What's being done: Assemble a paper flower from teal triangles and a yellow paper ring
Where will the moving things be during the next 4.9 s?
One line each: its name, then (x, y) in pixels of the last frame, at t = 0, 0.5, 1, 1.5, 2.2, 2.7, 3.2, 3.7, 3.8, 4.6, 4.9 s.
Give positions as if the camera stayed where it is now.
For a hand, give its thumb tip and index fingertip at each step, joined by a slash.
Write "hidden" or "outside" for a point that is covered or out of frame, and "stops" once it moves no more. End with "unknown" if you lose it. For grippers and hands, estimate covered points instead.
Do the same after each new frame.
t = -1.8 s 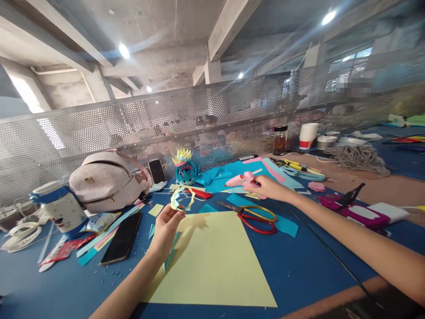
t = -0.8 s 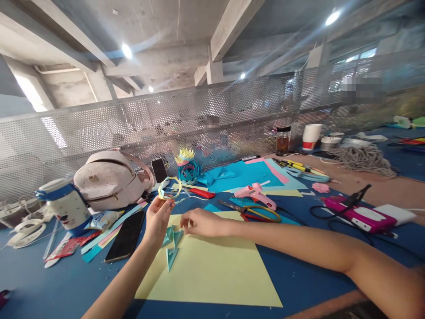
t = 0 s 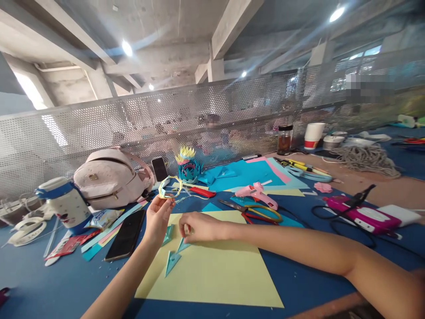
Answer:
yellow paper ring with teal petals: (171, 188) (171, 188) (179, 191) (187, 196) (200, 209) (202, 209) (202, 209) (205, 218) (204, 216) (201, 209) (199, 207)
folded teal paper triangle: (183, 245) (196, 251) (214, 225) (216, 215) (208, 212) (209, 212) (210, 212) (213, 220) (212, 219) (211, 218) (210, 214)
left hand: (172, 198)/(170, 196) (172, 199)/(170, 196) (179, 201)/(176, 199) (190, 208)/(187, 205) (203, 219)/(199, 219) (199, 213)/(196, 218) (201, 218)/(201, 218) (207, 228)/(202, 231) (207, 228)/(202, 228) (200, 218)/(196, 218) (198, 214)/(195, 213)
right hand: (185, 244)/(185, 238) (197, 253)/(194, 246) (214, 229)/(213, 222) (214, 220)/(216, 218) (212, 212)/(212, 208) (210, 213)/(209, 214) (210, 209)/(212, 213) (216, 214)/(210, 216) (216, 214)/(210, 216) (214, 217)/(209, 217) (213, 221)/(208, 214)

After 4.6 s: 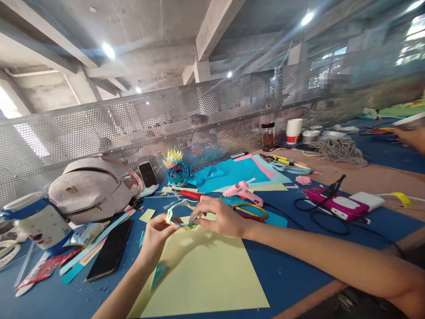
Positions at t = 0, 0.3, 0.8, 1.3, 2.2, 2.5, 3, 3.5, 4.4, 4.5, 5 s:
left hand: (181, 224)/(178, 224) (179, 220)/(177, 219) (179, 217)/(177, 219) (180, 218)/(179, 220) (183, 232)/(177, 237) (181, 230)/(175, 238) (184, 232)/(179, 234) (184, 226)/(182, 224) (181, 218)/(174, 224) stops
right hand: (194, 222)/(189, 222) (194, 226)/(188, 219) (191, 223)/(189, 218) (192, 221)/(188, 219) (199, 218)/(194, 220) (197, 220)/(196, 221) (198, 217)/(196, 220) (197, 213)/(193, 216) (190, 227)/(193, 226) (190, 226)/(193, 226) (192, 222)/(193, 224)

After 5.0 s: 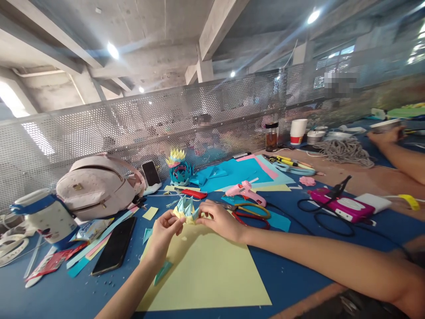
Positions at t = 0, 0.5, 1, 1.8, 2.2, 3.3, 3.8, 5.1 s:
left hand: (186, 216)/(180, 220) (189, 220)/(181, 223) (187, 218)/(183, 221) (186, 217)/(181, 222) (182, 214)/(180, 218) (184, 215)/(185, 221) (190, 219)/(184, 227) (188, 229)/(200, 225)

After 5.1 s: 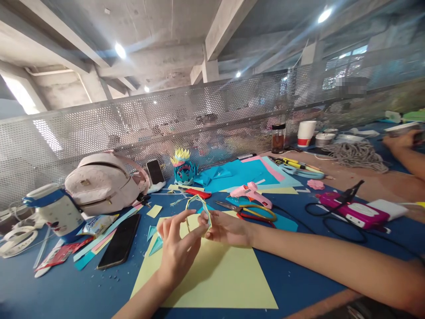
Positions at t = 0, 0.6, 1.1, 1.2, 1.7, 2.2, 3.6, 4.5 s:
left hand: (194, 227)/(206, 225) (193, 223)/(199, 225) stops
right hand: (208, 215)/(207, 219) (206, 220)/(203, 219) (205, 225)/(202, 218) (205, 225)/(203, 220) (205, 225)/(205, 222) (205, 223)/(203, 224) (203, 223)/(201, 223) (203, 225)/(199, 223)

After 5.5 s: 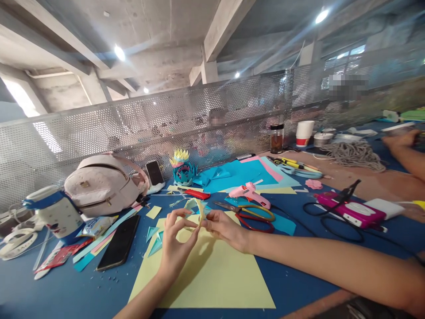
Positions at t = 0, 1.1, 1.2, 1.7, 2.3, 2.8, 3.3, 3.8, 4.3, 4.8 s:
pink hot glue gun: (248, 191) (248, 191) (248, 191) (248, 191) (248, 191) (248, 191) (248, 191) (248, 191) (247, 192) (225, 174)
yellow paper ring with teal petals: (195, 214) (194, 211) (192, 209) (194, 209) (191, 211) (189, 209) (181, 207) (172, 205) (171, 205) (170, 202)
left hand: (197, 226)/(197, 230) (193, 221)/(192, 224) (192, 220)/(191, 222) (183, 213)/(182, 206) (183, 213)/(183, 216) (184, 215)/(183, 218) (181, 213)/(180, 214) (176, 212)/(173, 213) (174, 210)/(173, 212) (174, 208)/(174, 208)
right hand: (202, 225)/(202, 228) (197, 222)/(192, 215) (197, 225)/(194, 218) (202, 216)/(201, 220) (204, 216)/(200, 217) (207, 215)/(200, 216) (211, 206)/(201, 208) (273, 168)/(276, 164) (253, 204)/(253, 201) (225, 185)/(224, 185)

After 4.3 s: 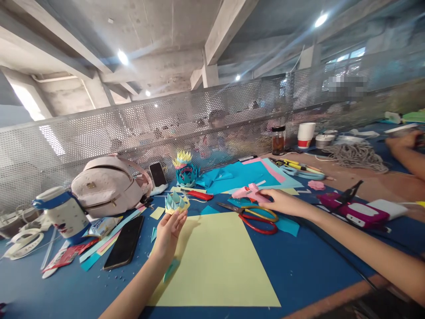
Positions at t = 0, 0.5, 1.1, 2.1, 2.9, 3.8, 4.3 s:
pink hot glue gun: (250, 192) (230, 174) (227, 201) (225, 203) stops
yellow paper ring with teal petals: (177, 205) (175, 201) (191, 206) (195, 209) (194, 208) stops
left hand: (180, 210)/(178, 211) (180, 207)/(179, 207) (188, 215)/(191, 208) (191, 217)/(196, 211) stops
right hand: (257, 204)/(257, 202) (229, 185)/(228, 186) (226, 210)/(231, 215) (225, 214)/(232, 220) stops

